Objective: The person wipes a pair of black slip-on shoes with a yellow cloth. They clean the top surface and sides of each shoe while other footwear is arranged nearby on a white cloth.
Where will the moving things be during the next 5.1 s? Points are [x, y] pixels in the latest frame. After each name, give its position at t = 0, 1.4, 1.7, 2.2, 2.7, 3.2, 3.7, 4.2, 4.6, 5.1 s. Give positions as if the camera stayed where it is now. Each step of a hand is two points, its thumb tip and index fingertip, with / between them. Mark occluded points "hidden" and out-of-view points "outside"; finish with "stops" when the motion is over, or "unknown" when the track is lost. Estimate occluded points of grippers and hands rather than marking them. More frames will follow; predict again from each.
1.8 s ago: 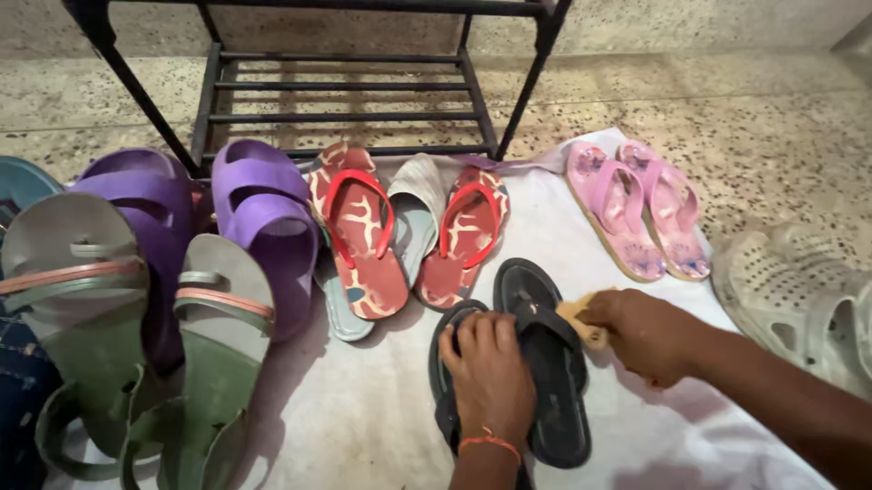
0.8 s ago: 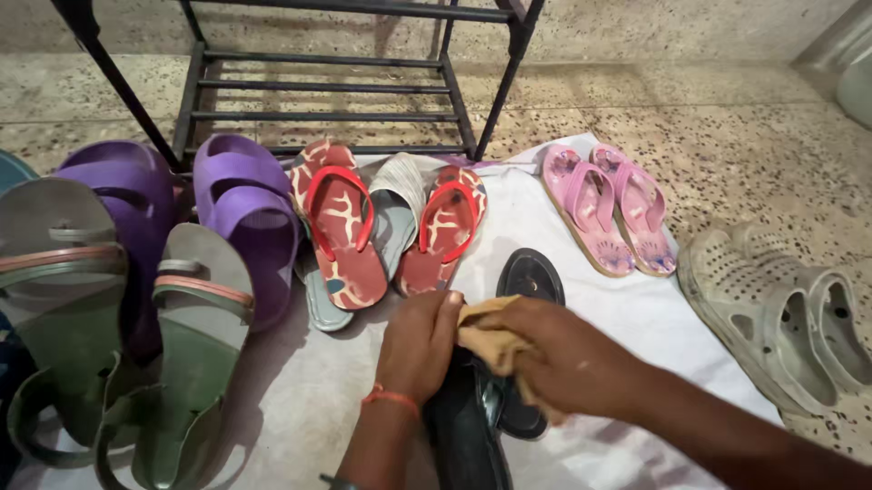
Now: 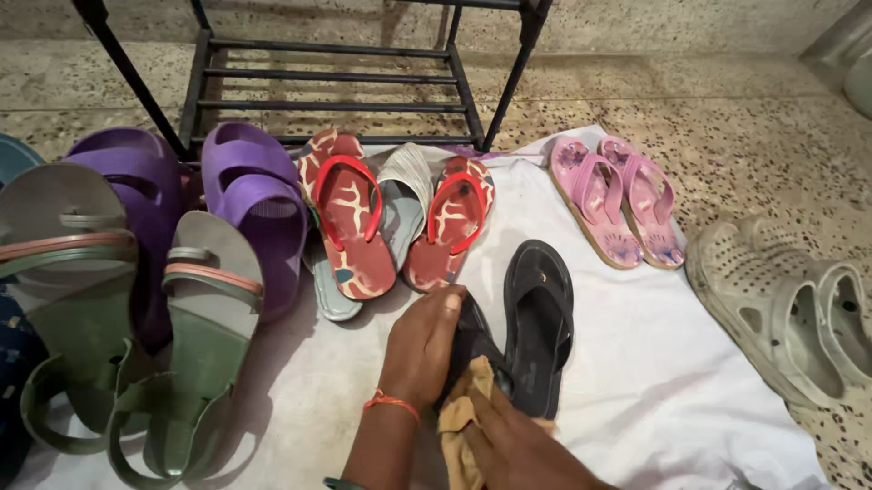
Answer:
yellow cloth: [465, 419] [513, 338] [488, 272] [464, 283] [529, 397] [490, 314] [516, 290] [489, 365] [516, 374] [413, 305]
black flip-flop: [477, 367] [464, 357] [462, 359] [458, 367] [448, 359] [445, 356] [450, 355] [453, 372] [457, 366] [466, 381]
left hand: [449, 300]/[459, 290] [436, 359]/[439, 322] [499, 398]/[437, 335] [495, 392]/[435, 343] [459, 372]/[420, 340] [440, 372]/[413, 337] [439, 360]/[420, 337] [438, 355]/[441, 325] [435, 357]/[427, 326] [491, 383]/[456, 352]
right hand: [479, 467]/[466, 416] [542, 358]/[497, 327] [509, 287]/[472, 276] [483, 305]/[468, 292] [504, 364]/[495, 352] [492, 364]/[483, 356] [541, 316]/[519, 311] [484, 381]/[480, 346] [550, 384]/[523, 369] [439, 330]/[411, 305]

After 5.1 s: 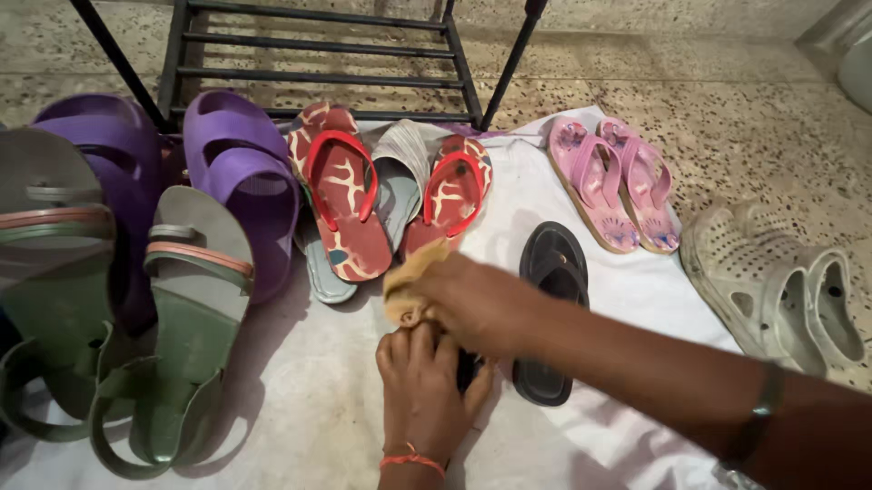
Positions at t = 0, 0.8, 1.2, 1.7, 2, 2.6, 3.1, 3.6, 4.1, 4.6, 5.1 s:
yellow cloth: [411, 287] [514, 350] [531, 352] [489, 361] [493, 339] [485, 430] [503, 382] [539, 327] [457, 305] [442, 292] [447, 299]
black flip-flop: [463, 365] [455, 346] [464, 343] [479, 337] [477, 328] [484, 353] [487, 366] [486, 366] [489, 382] [484, 365] [483, 366]
left hand: [490, 367]/[455, 336] [456, 336]/[425, 316] [457, 338]/[437, 320] [468, 298]/[463, 285] [474, 307]/[465, 303] [457, 303]/[456, 292] [473, 329]/[456, 303] [511, 361]/[429, 306] [528, 387]/[430, 325] [528, 385]/[478, 335] [528, 388]/[486, 340]
right hand: [438, 313]/[409, 288] [508, 340]/[505, 335] [538, 322]/[520, 293] [495, 434]/[480, 384] [472, 418]/[477, 368] [519, 445]/[494, 428] [514, 402]/[490, 389] [585, 330]/[552, 319] [483, 342]/[456, 321] [476, 332]/[445, 330] [480, 341]/[466, 335]

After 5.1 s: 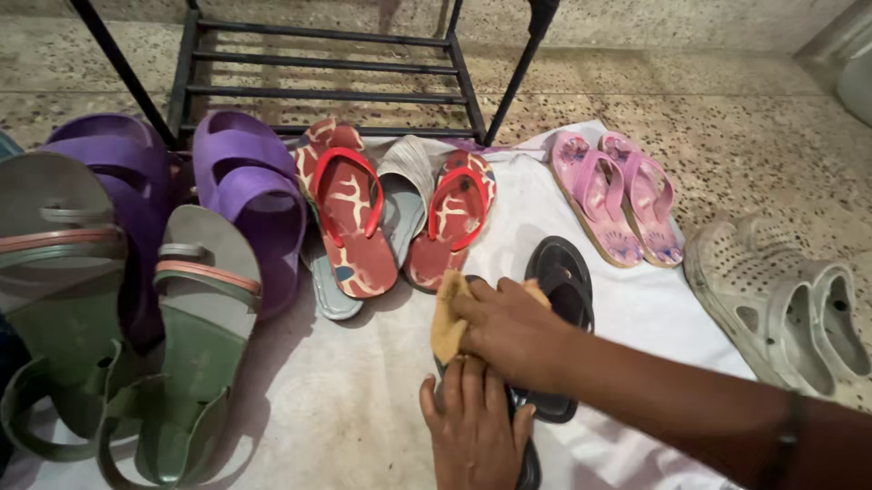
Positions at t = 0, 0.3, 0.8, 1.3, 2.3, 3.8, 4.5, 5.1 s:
yellow cloth: [451, 316] [470, 282] [466, 310] [466, 306] [468, 263] [507, 324] [520, 274] [523, 297]
black flip-flop: [561, 310] [561, 310] [561, 310] [561, 310] [561, 310] [561, 310] [589, 295] [591, 290]
left hand: [534, 406]/[491, 358] [533, 410]/[491, 359] [534, 410]/[488, 355] [532, 410]/[487, 354] [533, 407]/[464, 347] [477, 364]/[456, 333] [475, 369]/[460, 344] [477, 367]/[456, 340]
right hand: [485, 359]/[471, 353] [476, 328]/[467, 308] [494, 343]/[484, 332] [495, 339]/[482, 333] [490, 294]/[457, 271] [525, 359]/[505, 328] [533, 313]/[506, 270] [534, 329]/[508, 293]

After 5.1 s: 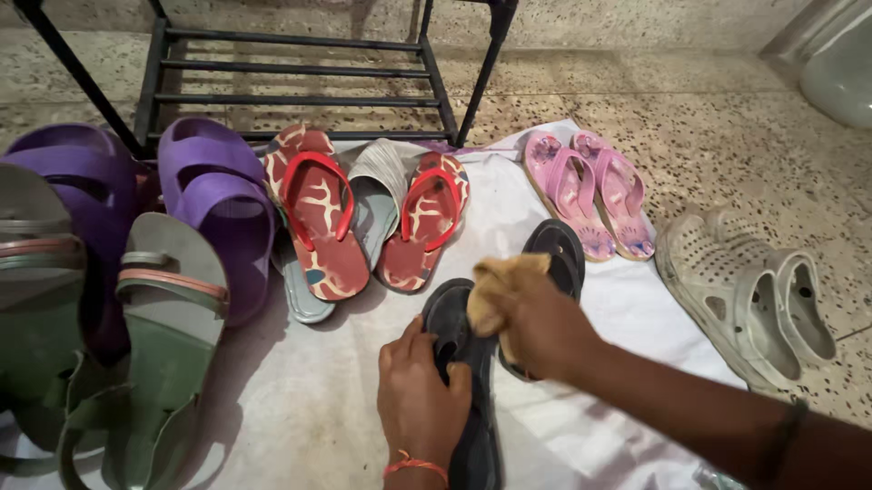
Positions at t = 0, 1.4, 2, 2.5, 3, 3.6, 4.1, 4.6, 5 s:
yellow cloth: [496, 293] [504, 379] [491, 372] [473, 364] [477, 356] [488, 366] [487, 409] [486, 288] [511, 263]
black flip-flop: [467, 378] [454, 384] [476, 355] [486, 336] [482, 344] [487, 340] [490, 331] [486, 347] [486, 338]
left hand: [452, 362]/[431, 338] [414, 327]/[431, 321] [464, 312]/[462, 299] [494, 256]/[475, 290] [490, 260]/[474, 253] [466, 247]/[469, 268] [474, 263]/[457, 250] [518, 365]/[430, 304] [522, 372]/[434, 308]
right hand: [507, 324]/[481, 289] [513, 343]/[499, 330] [505, 373]/[490, 338] [472, 415]/[484, 357] [497, 382]/[474, 334] [533, 397]/[498, 377] [535, 409]/[508, 399] [489, 324]/[485, 278] [526, 289]/[518, 259]

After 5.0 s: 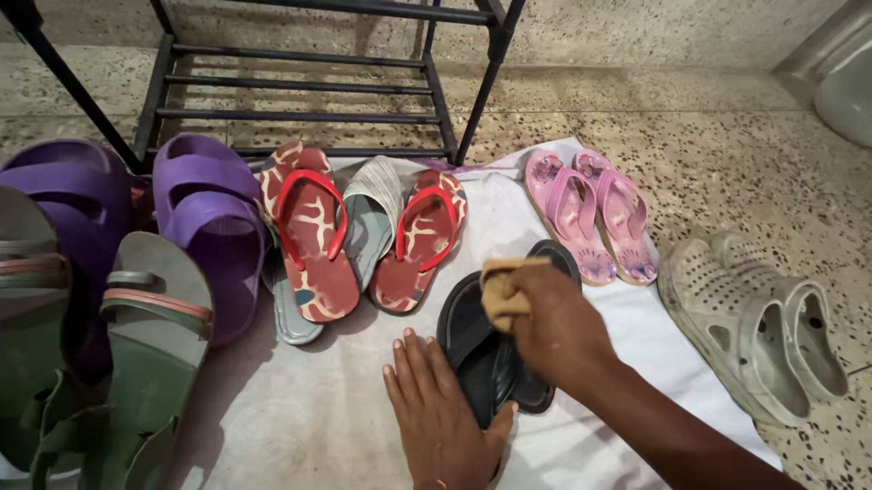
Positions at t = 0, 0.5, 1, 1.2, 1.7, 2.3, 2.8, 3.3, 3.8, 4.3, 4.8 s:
yellow cloth: [504, 291] [556, 263] [525, 302] [529, 329] [481, 333] [512, 278] [497, 242] [472, 263] [457, 309] [450, 291] [489, 282]
black flip-flop: [477, 367] [478, 366] [464, 358] [463, 358] [460, 360] [472, 359] [472, 356] [471, 356] [470, 365] [470, 365] [468, 357]
black flip-flop: [542, 324] [542, 324] [541, 334] [557, 341] stops
left hand: [513, 404]/[425, 334] [515, 402]/[423, 337] [492, 394]/[421, 333] [490, 394]/[423, 329] [494, 393]/[435, 324] [492, 403]/[456, 329] [492, 406]/[462, 344] [486, 404]/[461, 345] [486, 404]/[463, 344] [491, 403]/[453, 338] [487, 387]/[444, 331]
right hand: [519, 318]/[510, 287] [566, 300]/[544, 273] [542, 352]/[507, 320] [541, 364]/[508, 338] [495, 365]/[480, 308] [516, 297]/[509, 268] [510, 268]/[483, 248] [497, 293]/[470, 279] [484, 337]/[475, 338] [484, 315]/[462, 294] [505, 302]/[464, 269]

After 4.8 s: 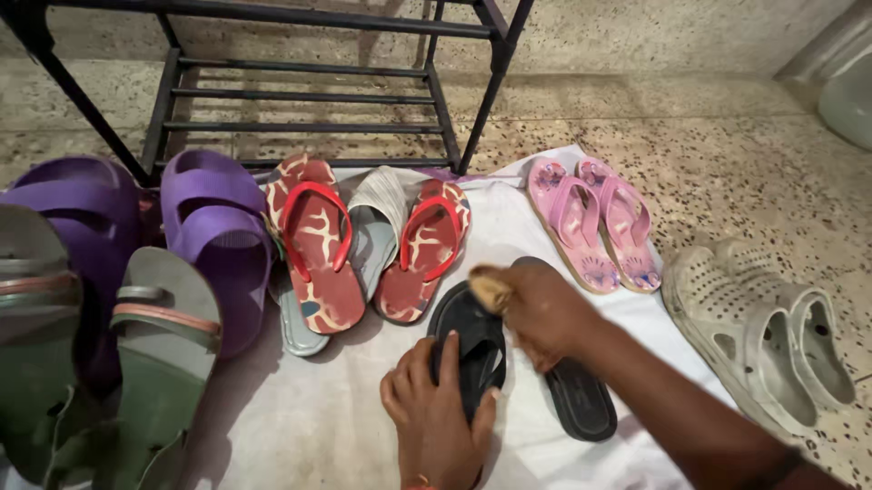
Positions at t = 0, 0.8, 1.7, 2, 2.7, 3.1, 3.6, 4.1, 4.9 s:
yellow cloth: [492, 290] [526, 335] [468, 370] [459, 350] [446, 451] [575, 354] [562, 360] [606, 425] [597, 307]
black flip-flop: [471, 365] [470, 376] [463, 373] [465, 380] [470, 375] [467, 389] [456, 372] stops
black flip-flop: [567, 357] [567, 357] [567, 357] [567, 357] [567, 357] [567, 357] [561, 322] [578, 336] [565, 357]
left hand: [491, 396]/[447, 339] [474, 342]/[456, 311] [437, 303]/[445, 315] [445, 300]/[454, 320] [455, 304]/[453, 324] [484, 320]/[464, 303] [541, 354]/[539, 310] [546, 336]/[539, 298] [580, 405]/[530, 318]
right hand: [508, 310]/[467, 277] [524, 317]/[507, 290] [453, 439]/[463, 401] [461, 409]/[465, 380] outside/[456, 485] [608, 388]/[568, 358] [570, 397]/[562, 344] [637, 443]/[610, 404] [610, 314]/[583, 291]

